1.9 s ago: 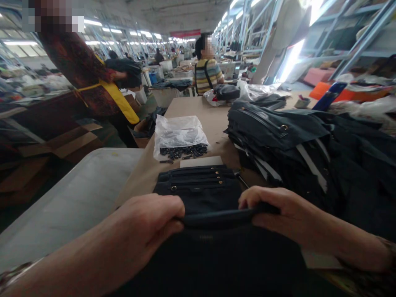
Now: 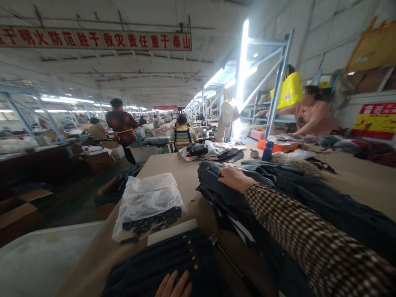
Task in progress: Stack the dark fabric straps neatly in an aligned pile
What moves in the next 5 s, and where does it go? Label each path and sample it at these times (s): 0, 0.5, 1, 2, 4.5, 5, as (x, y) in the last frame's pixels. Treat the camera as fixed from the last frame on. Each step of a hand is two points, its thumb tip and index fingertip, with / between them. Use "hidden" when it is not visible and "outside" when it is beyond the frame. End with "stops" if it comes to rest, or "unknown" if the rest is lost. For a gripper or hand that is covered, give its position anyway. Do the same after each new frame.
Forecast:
dark fabric panel with gold hardware: (226, 183) (223, 171) outside outside outside outside
dark fabric panel with gold hardware: hidden hidden hidden hidden (289, 268) (233, 281)
right hand: (219, 179)/(221, 177) (224, 159)/(223, 158) (215, 242)/(212, 244) (196, 261)/(201, 268) (263, 164)/(261, 169) unknown

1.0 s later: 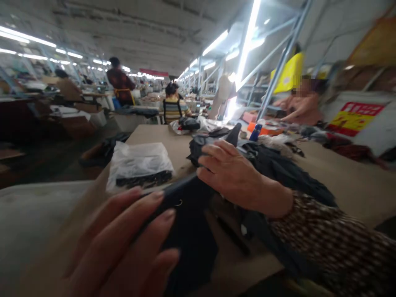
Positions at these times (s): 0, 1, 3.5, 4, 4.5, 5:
dark fabric panel with gold hardware: (189, 219) (163, 267) (166, 227) stops
dark fabric panel with gold hardware: hidden hidden (251, 192) (214, 206) (205, 210) outside
left hand: (161, 258)/(176, 222) (148, 220)/(142, 225) (134, 169)/(138, 166) (195, 194)/(202, 181) (165, 218)/(168, 216) (142, 279)/(142, 278)
right hand: (206, 180)/(203, 183) (184, 209)/(188, 213) (254, 123)/(251, 128) unknown

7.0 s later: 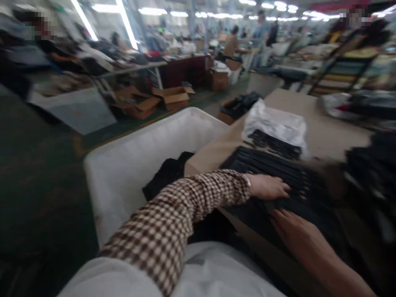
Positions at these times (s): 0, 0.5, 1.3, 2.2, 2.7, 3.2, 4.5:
dark fabric panel with gold hardware: hidden hidden outside outside (356, 231) (329, 255) (253, 221)
left hand: (284, 200)/(291, 203) (281, 202)/(291, 202) (273, 201)/(295, 200) outside outside outside (278, 185)/(265, 183)
right hand: (273, 218)/(264, 214) (270, 266)/(252, 239) outside outside outside outside (312, 205)/(309, 211)

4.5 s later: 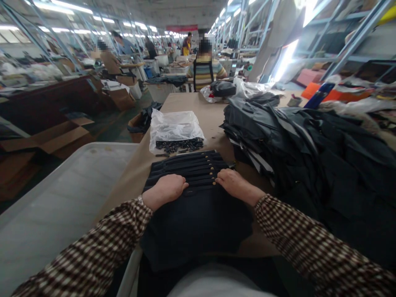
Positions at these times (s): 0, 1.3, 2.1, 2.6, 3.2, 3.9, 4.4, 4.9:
dark fabric panel with gold hardware: (198, 223) (198, 203) (198, 203) (198, 203) hidden hidden hidden hidden
dark fabric panel with gold hardware: hidden (326, 147) (226, 215) (230, 271) (199, 230) (211, 210) stops
dark fabric panel with gold hardware: hidden hidden hidden hidden hidden (328, 160) (336, 168) (289, 173)
left hand: (189, 183)/(182, 187) (197, 197)/(208, 189) (245, 184)/(241, 189) (207, 267)/(213, 273) (187, 190)/(182, 192) (195, 204)/(210, 198) (195, 206)/(210, 198) (269, 188)/(250, 146)
right hand: (217, 179)/(219, 184) (294, 118)/(293, 127) (242, 173)/(240, 175) (262, 255)/(258, 258) (220, 186)/(221, 191) (297, 130)/(292, 126) (305, 139)/(305, 138) (276, 125)/(275, 129)

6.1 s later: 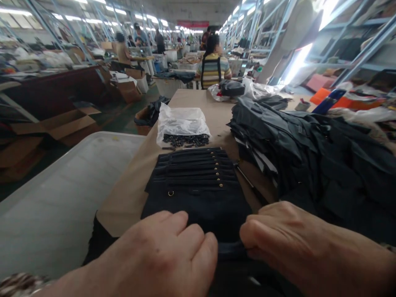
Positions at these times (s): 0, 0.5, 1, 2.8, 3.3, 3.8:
dark fabric panel with gold hardware: (229, 264) (200, 217) (204, 215) (224, 200) stops
dark fabric panel with gold hardware: hidden hidden hidden (348, 185) (261, 211) (236, 213)
left hand: (201, 270)/(212, 263) (187, 186)/(184, 191) (201, 202)/(210, 196) unknown
right hand: (258, 245)/(260, 259) (228, 189)/(232, 194) (226, 188)/(229, 193) (320, 145)/(318, 155) (241, 200)/(238, 203) (263, 192)/(255, 180)

